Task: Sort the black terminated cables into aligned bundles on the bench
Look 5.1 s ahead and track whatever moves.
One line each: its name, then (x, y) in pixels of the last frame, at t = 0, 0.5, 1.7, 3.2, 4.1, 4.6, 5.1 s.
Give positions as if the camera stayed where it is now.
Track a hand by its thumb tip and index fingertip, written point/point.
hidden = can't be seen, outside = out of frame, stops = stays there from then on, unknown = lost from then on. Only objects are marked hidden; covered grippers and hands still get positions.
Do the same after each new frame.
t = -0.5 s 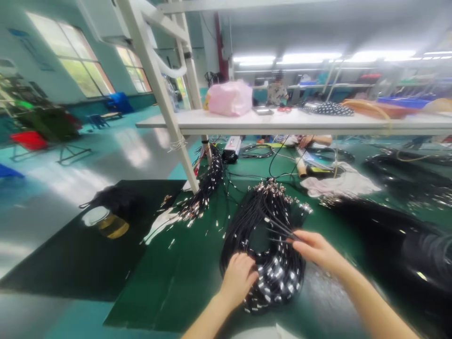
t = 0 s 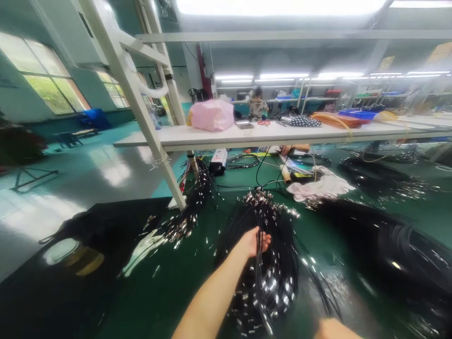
bunch of black terminated cables: (259, 268) (274, 245) (292, 235) (221, 259) (197, 296) (214, 291) (237, 268)
left hand: (258, 225)/(266, 232) (279, 218)/(281, 223) (300, 204)/(302, 213) (192, 218)/(193, 221) (178, 243)/(182, 247) (232, 235)/(228, 247) (247, 253)/(246, 256)

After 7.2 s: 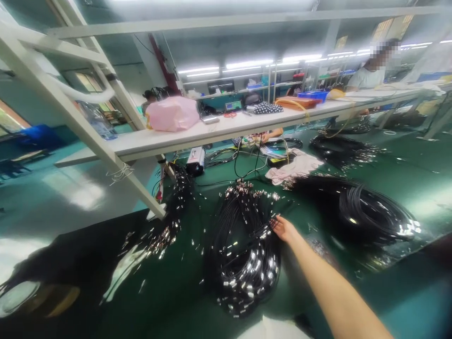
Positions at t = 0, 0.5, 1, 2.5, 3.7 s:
bunch of black terminated cables: (237, 252) (251, 256) (337, 245) (407, 157) (372, 192)
right hand: (277, 215)/(274, 216) (266, 209)/(265, 210) (312, 217)/(314, 216) (415, 147)/(400, 152) (336, 175)/(338, 174)

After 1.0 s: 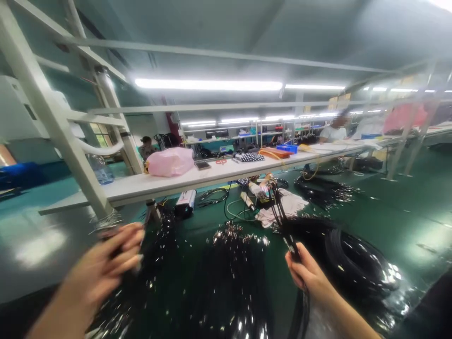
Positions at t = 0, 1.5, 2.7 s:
bunch of black terminated cables: (302, 292) (348, 204) (347, 232)
left hand: (159, 220)/(161, 214) (308, 163)/(315, 167) (353, 254)/(336, 235)
right hand: (289, 263)/(291, 262) (348, 197)/(341, 200) (315, 216)/(316, 215)

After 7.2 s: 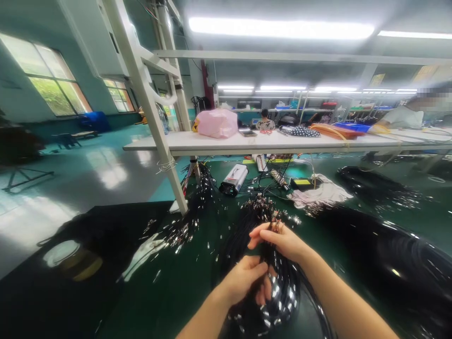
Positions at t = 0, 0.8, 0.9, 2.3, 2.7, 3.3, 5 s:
bunch of black terminated cables: (266, 268) (242, 263) (217, 272) (214, 312) (216, 311) (222, 281) (185, 246)
left hand: (268, 261)/(273, 272) (250, 231)/(252, 238) (217, 228)/(220, 232) (216, 239)/(217, 245) (228, 238)/(224, 241) (234, 223)/(237, 229) unknown
right hand: (262, 234)/(252, 236) (227, 220)/(225, 224) (229, 222)/(225, 228) outside unknown

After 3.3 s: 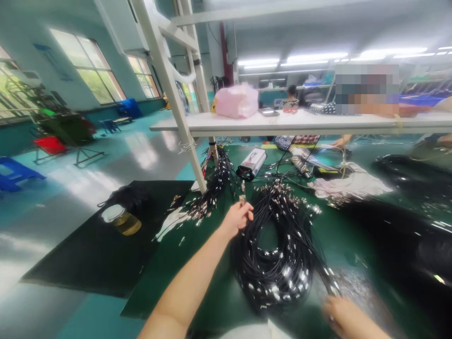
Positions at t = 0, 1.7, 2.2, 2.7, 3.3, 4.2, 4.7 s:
bunch of black terminated cables: (237, 254) (204, 220) (232, 268) (334, 250) (383, 226) outside outside
right hand: (322, 302)/(315, 300) (338, 236)/(333, 236) (324, 241)/(318, 238) (320, 220)/(322, 221) (351, 226)/(338, 225) outside outside

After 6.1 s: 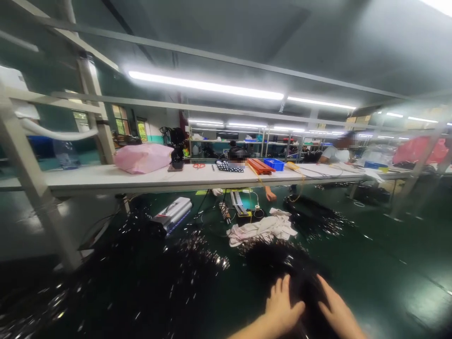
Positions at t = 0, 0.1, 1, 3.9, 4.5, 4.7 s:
bunch of black terminated cables: hidden hidden hidden (156, 260) (161, 285) (153, 277)
left hand: (298, 308)/(287, 274) (288, 303)/(277, 270) unknown
right hand: (322, 298)/(315, 275) (319, 296)/(312, 272) outside (144, 264)/(145, 268) unknown

